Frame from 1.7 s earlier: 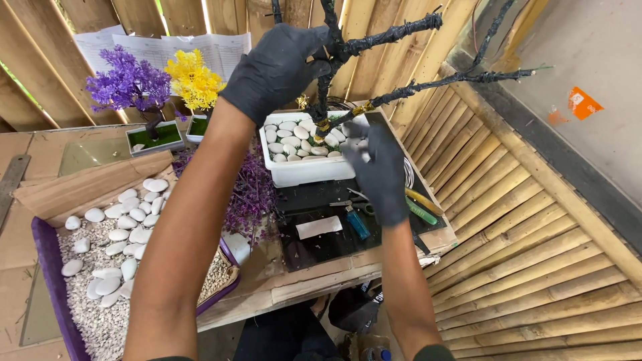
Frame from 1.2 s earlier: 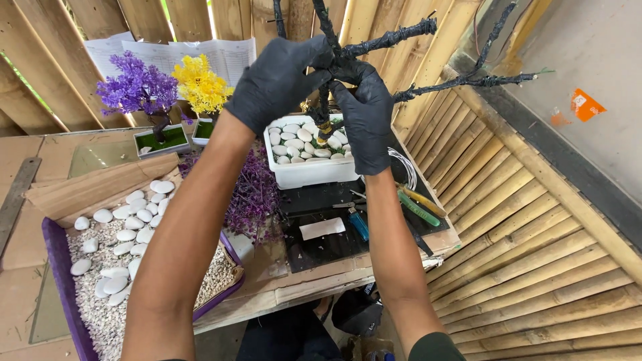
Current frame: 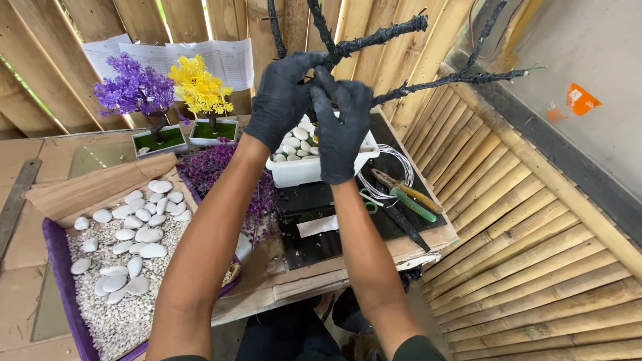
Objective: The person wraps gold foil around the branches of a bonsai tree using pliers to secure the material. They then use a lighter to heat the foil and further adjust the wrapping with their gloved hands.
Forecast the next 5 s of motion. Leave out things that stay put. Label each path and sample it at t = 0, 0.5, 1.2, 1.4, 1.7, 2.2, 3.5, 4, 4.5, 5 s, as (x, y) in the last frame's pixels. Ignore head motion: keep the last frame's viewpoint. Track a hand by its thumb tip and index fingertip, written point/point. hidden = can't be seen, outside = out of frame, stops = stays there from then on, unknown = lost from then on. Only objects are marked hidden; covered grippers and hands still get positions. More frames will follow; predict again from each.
left hand: (314, 81)/(328, 56) (321, 72)/(330, 56) (330, 70)/(338, 58) (329, 71)/(335, 56) (329, 73)/(334, 59) (318, 63)/(323, 58) (325, 44)/(339, 43) (318, 48)/(326, 36) (301, 94)/(307, 70) (312, 232)/(312, 226)
right hand: (316, 90)/(323, 71) (315, 83)/(319, 74) (346, 70)/(349, 67) (347, 59)/(354, 58) (343, 65)/(339, 52) (348, 59)/(345, 75) (331, 72)/(328, 71) (338, 75)/(335, 76) (327, 112)/(327, 113) (348, 216)/(349, 211)

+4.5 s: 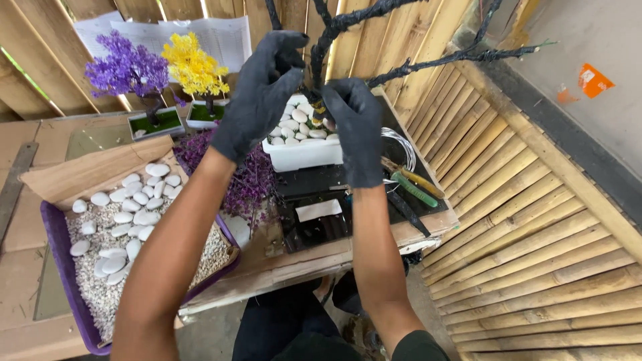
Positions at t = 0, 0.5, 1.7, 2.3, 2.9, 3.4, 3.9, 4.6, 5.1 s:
gold foil strip with white backing: (318, 211) (329, 206) (323, 164) (337, 51) (333, 42) (334, 36) (337, 37) (338, 33) (334, 33)
left hand: (297, 69)/(304, 42) (311, 216)/(312, 209) (315, 171)/(314, 156) (310, 42)/(305, 35) (315, 33)/(314, 30) (320, 26)/(324, 27) (318, 38)/(329, 25) (335, 38)/(333, 30) (331, 38)/(331, 29)
right hand: (326, 89)/(325, 91) (348, 199)/(349, 194) (324, 169)/(325, 164) (348, 52)/(348, 48) (345, 43)/(347, 37) (341, 35)/(354, 24) (344, 34)/(357, 20) (353, 24)/(362, 5) outside/(338, 3)

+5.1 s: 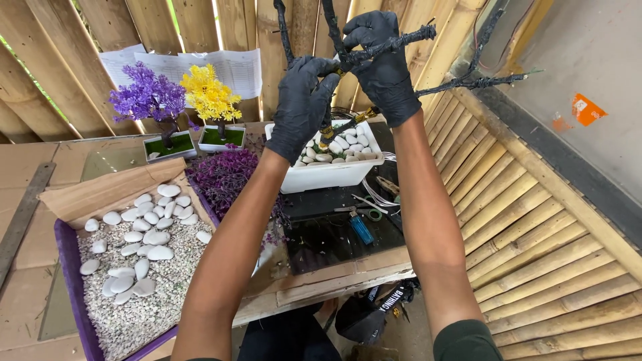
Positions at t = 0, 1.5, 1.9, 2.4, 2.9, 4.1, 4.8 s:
left hand: (337, 72)/(337, 64) (333, 89)/(335, 78) (329, 101)/(335, 77) (341, 74)/(338, 64) (332, 72)/(335, 56) (334, 72)/(346, 45) (334, 70)/(341, 58)
right hand: (349, 31)/(342, 42) (333, 88)/(342, 83) (345, 84)/(347, 80) (350, 70)/(349, 71) (348, 74)/(345, 70) (346, 153)/(351, 150) (359, 185)/(351, 182)

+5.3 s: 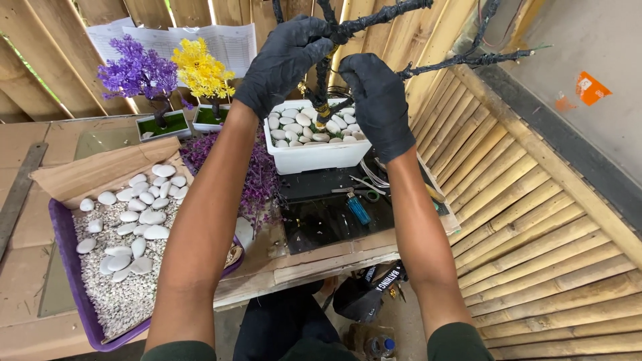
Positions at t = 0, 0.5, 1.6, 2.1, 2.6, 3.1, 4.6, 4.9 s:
left hand: (332, 40)/(337, 30) (330, 40)/(337, 27) (327, 51)/(337, 26) (323, 51)/(336, 25) (324, 46)/(337, 28) (321, 45)/(332, 28) (315, 38)/(307, 27) (314, 40)/(315, 31)
right hand: (349, 71)/(341, 65) (338, 59)/(337, 58) (333, 55)/(338, 55) (333, 56)/(339, 58) (327, 58)/(342, 55) (332, 56)/(342, 49) (330, 52)/(334, 44) (332, 50)/(334, 43)

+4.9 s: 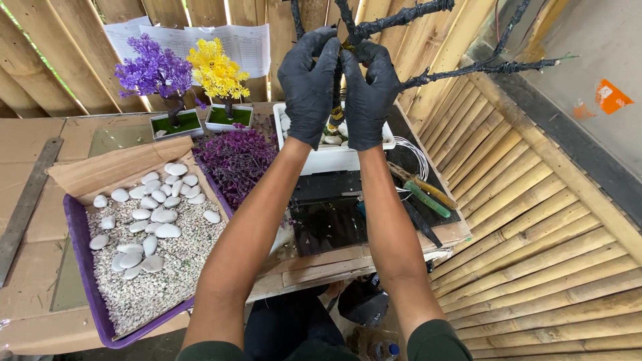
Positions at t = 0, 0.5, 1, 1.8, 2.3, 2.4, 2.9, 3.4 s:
gold foil strip with white backing: (347, 44) (352, 47) stops
left hand: (333, 42)/(334, 32) (341, 50)/(345, 37) (349, 55)/(348, 33) (349, 54)/(348, 35) (348, 53)/(348, 39) (346, 52)/(346, 38) (349, 49)/(350, 37) (350, 46)/(347, 35)
right hand: (350, 52)/(353, 45) (353, 53)/(354, 50) (349, 49)/(386, 17) (353, 49)/(366, 44) (353, 59)/(357, 59) (352, 60)/(356, 54) (359, 49)/(360, 43) (353, 50)/(359, 37)

